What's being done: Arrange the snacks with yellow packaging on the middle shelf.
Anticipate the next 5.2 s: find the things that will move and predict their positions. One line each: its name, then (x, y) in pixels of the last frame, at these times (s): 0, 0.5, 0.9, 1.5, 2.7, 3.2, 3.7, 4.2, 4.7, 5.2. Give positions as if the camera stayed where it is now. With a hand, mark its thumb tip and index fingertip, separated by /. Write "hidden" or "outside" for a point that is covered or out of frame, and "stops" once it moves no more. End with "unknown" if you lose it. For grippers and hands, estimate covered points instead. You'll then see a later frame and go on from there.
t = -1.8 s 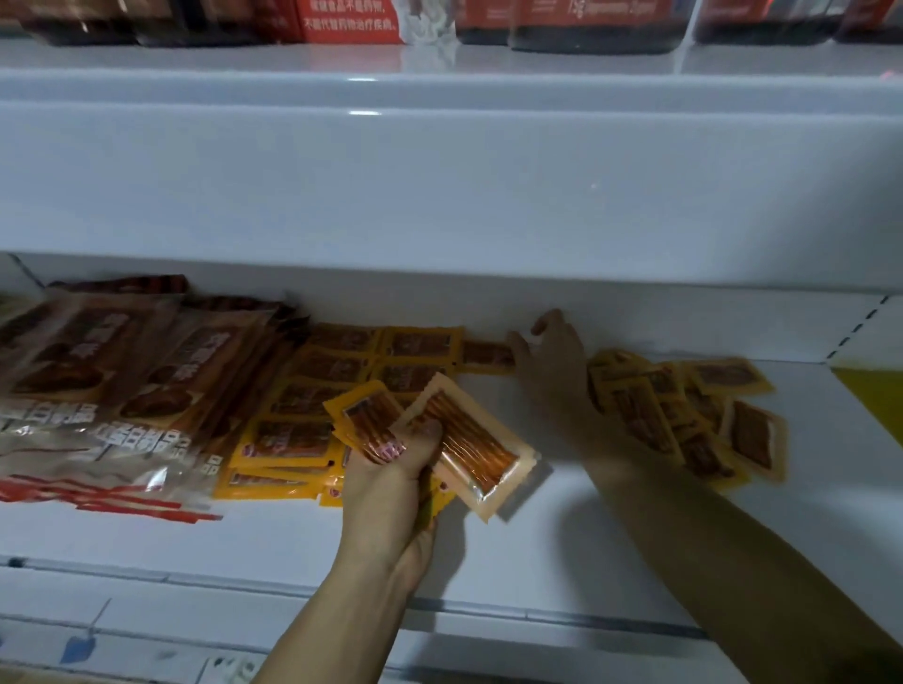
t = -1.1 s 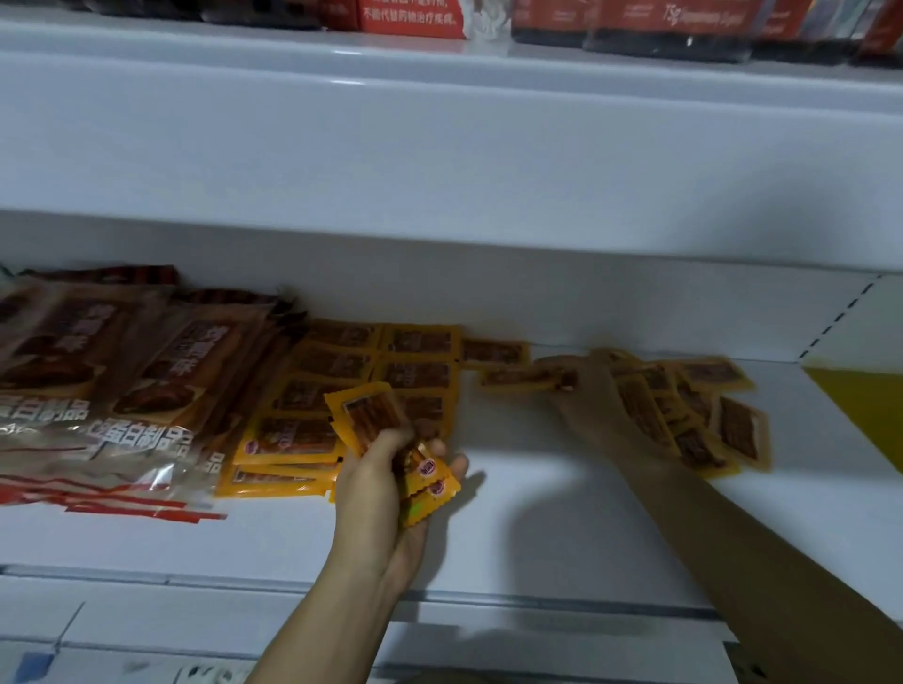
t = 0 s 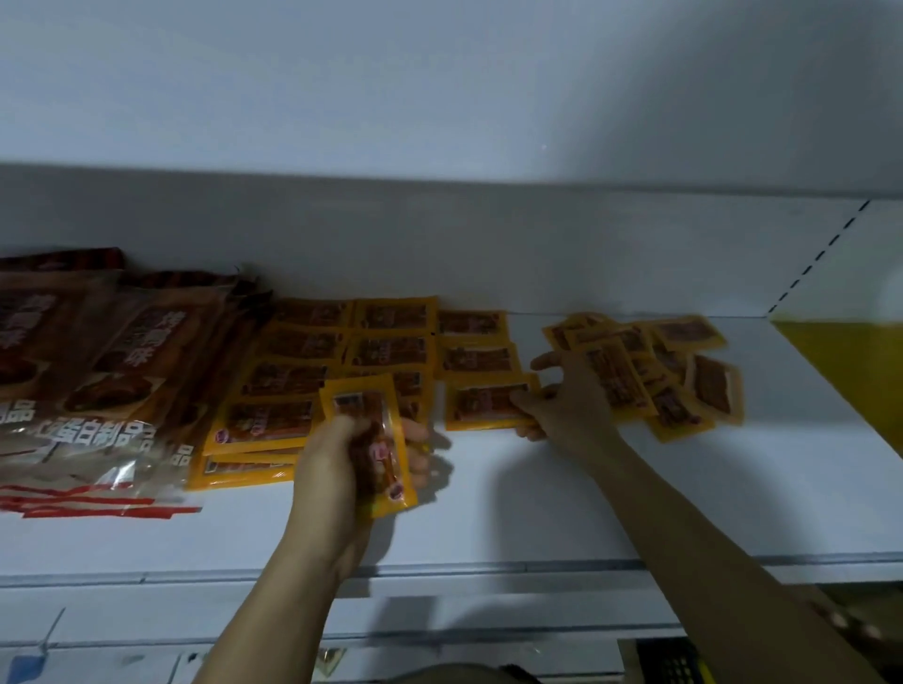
yellow snack packet: (372, 443) (448, 490) (480, 452) (481, 445) stops
bunch of yellow snack packets: (621, 367) (621, 367) (621, 367) (616, 352) (622, 383) (542, 354) (392, 367) (389, 397) (407, 411) (393, 424)
yellow snack packet: hidden hidden hidden hidden hidden (642, 395) (482, 319) (469, 317) stops
yellow snack packet: hidden hidden hidden hidden hidden hidden hidden hidden (486, 346) (465, 351)
left hand: (371, 415)/(426, 433) (465, 464)/(465, 465) (379, 431)/(402, 432) (532, 443)/(562, 446) (671, 339)/(636, 317) (560, 300)/(527, 302) (414, 310)/(376, 312) (409, 339)/(379, 330) (427, 362)/(397, 336) (393, 356)/(373, 333)
right hand: (516, 396)/(534, 370) (474, 437)/(464, 430) (511, 443)/(528, 422) (600, 390)/(609, 371) (720, 365)/(699, 352) (615, 393)/(620, 397) (502, 316)/(514, 323) (483, 289)/(487, 321) (510, 349)/(502, 347) (491, 325)/(511, 324)

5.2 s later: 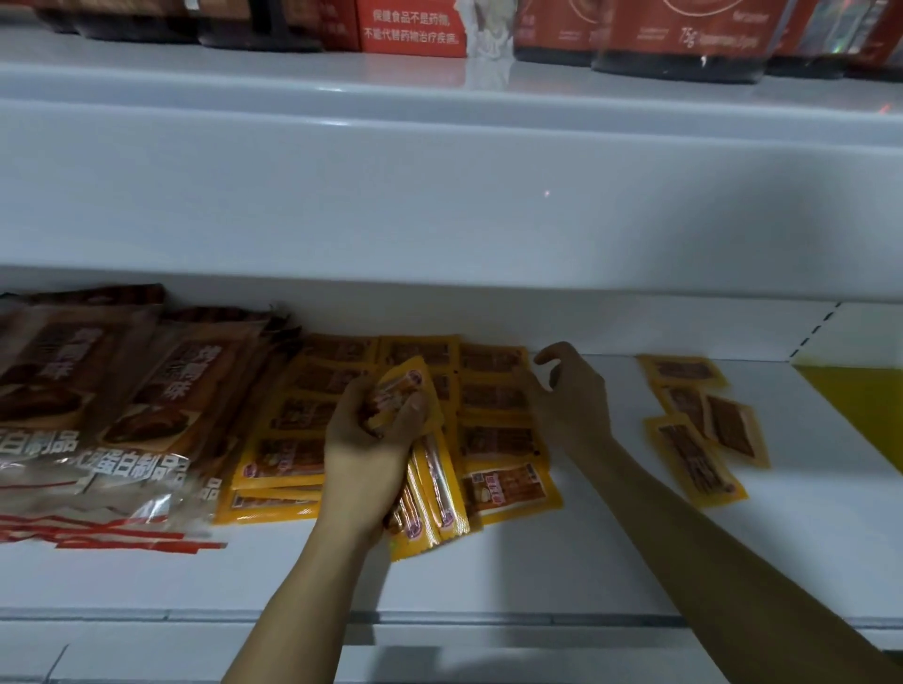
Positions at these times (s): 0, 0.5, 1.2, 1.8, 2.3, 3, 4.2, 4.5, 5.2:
bunch of yellow snack packets: (418, 463) (423, 487) (419, 451) (454, 481) (386, 462) (413, 498) hidden hidden hidden
yellow snack packet: hidden (511, 391) (500, 438) stops
yellow snack packet: hidden hidden hidden (505, 425) (510, 485) stops
yellow snack packet: hidden hidden hidden (488, 483) (412, 455) (505, 394) (499, 358) stops
yellow snack packet: hidden hidden hidden hidden hidden (418, 513) (511, 387) (498, 392) (498, 392)
pale-backed yellow snack packet: (732, 427) (732, 427) (732, 427) (732, 427) (732, 427) (732, 427) (732, 427) (732, 427) (700, 411)
yellow snack packet: (683, 405) (683, 405) (683, 405) (683, 405) (683, 405) (683, 405) (683, 405) (683, 405) (700, 415)
yellow snack packet: (694, 458) (694, 458) (694, 458) (694, 458) (694, 458) (694, 458) (694, 458) (694, 458) (737, 446)
left hand: (423, 397)/(404, 373) (456, 428)/(416, 363) (399, 382)/(390, 390) (464, 409)/(443, 388) (379, 386)/(369, 381) (386, 389)/(400, 412) (402, 402)/(419, 413) (458, 432)/(476, 450) (727, 420)/(708, 421)
right hand: (515, 366)/(534, 365) (546, 377)/(539, 385) (495, 444)/(493, 449) (542, 429)/(522, 427) (536, 461)/(547, 455) (536, 395)/(529, 393) (535, 384)/(545, 391) (585, 368)/(599, 381) (769, 444)/(727, 433)

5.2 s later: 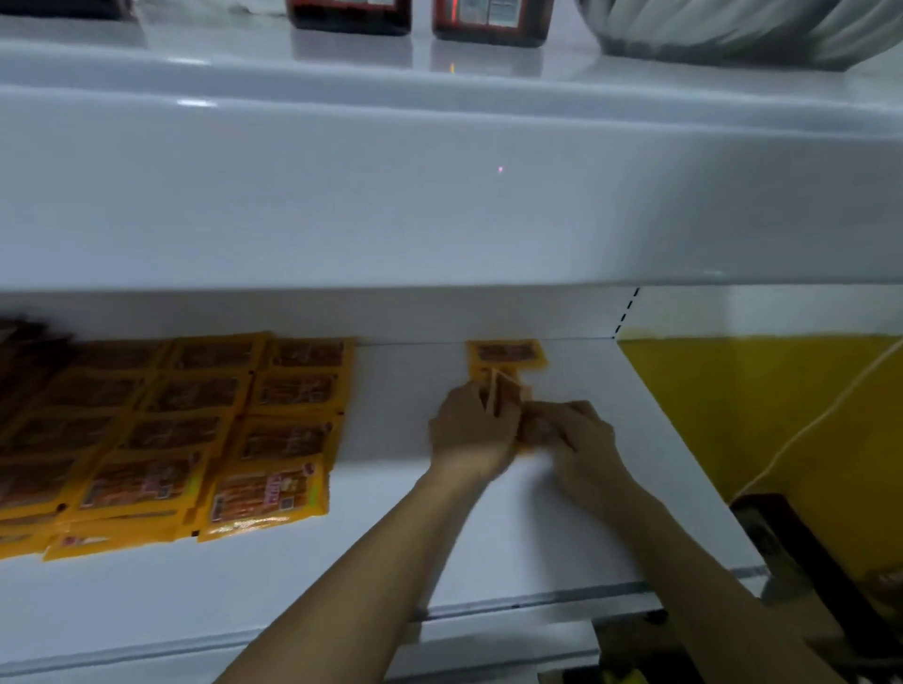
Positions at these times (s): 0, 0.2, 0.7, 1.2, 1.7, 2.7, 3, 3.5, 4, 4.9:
pale-backed yellow snack packet: (502, 395) (497, 407) (452, 437) (400, 404) (126, 439) (40, 529) (63, 546) (257, 443) (309, 340) (299, 353)
yellow snack packet: (506, 354) (506, 354) (503, 376) (456, 421) (326, 419) (252, 444) stops
yellow snack packet: (494, 400) (503, 403) (523, 408) hidden hidden (270, 454) (255, 495) (268, 494) stops
yellow snack packet: (525, 427) (513, 420) (450, 413) (369, 405) (23, 434) outside (18, 498) (99, 518) (109, 501) (239, 420)
left hand: (509, 403)/(501, 404) (487, 400)/(469, 369) (443, 434)/(451, 427) (407, 403)/(400, 385) (75, 440)/(50, 409) (37, 483)/(21, 461) (46, 510)/(47, 483) (88, 492)/(90, 464) (94, 485)/(104, 440) (179, 450)/(195, 421)
right hand: (538, 424)/(510, 416) (543, 398)/(511, 388) (496, 416)/(478, 340) (442, 413)/(442, 366) (338, 419)/(354, 406) (301, 465)/(281, 452) (256, 523)/(267, 485) (282, 418)/(291, 392) (336, 323)/(323, 330) (226, 403)/(229, 403)

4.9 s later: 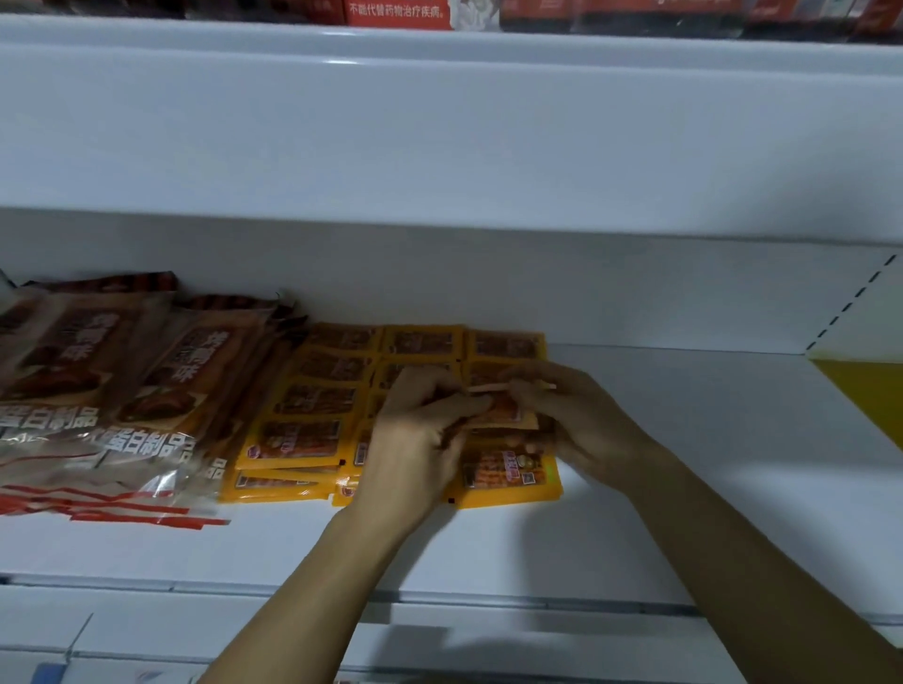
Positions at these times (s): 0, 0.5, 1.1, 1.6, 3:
yellow snack packet: (502, 401) (491, 379) (507, 378) stops
left hand: (455, 422)/(476, 398) (447, 378)/(455, 369) (404, 434)/(420, 429) (355, 471)/(371, 464) (297, 515)/(274, 488)
right hand: (507, 383)/(493, 385) (525, 388)/(505, 383) (531, 369)/(553, 366) (542, 352)/(535, 361) (436, 469)/(401, 421)

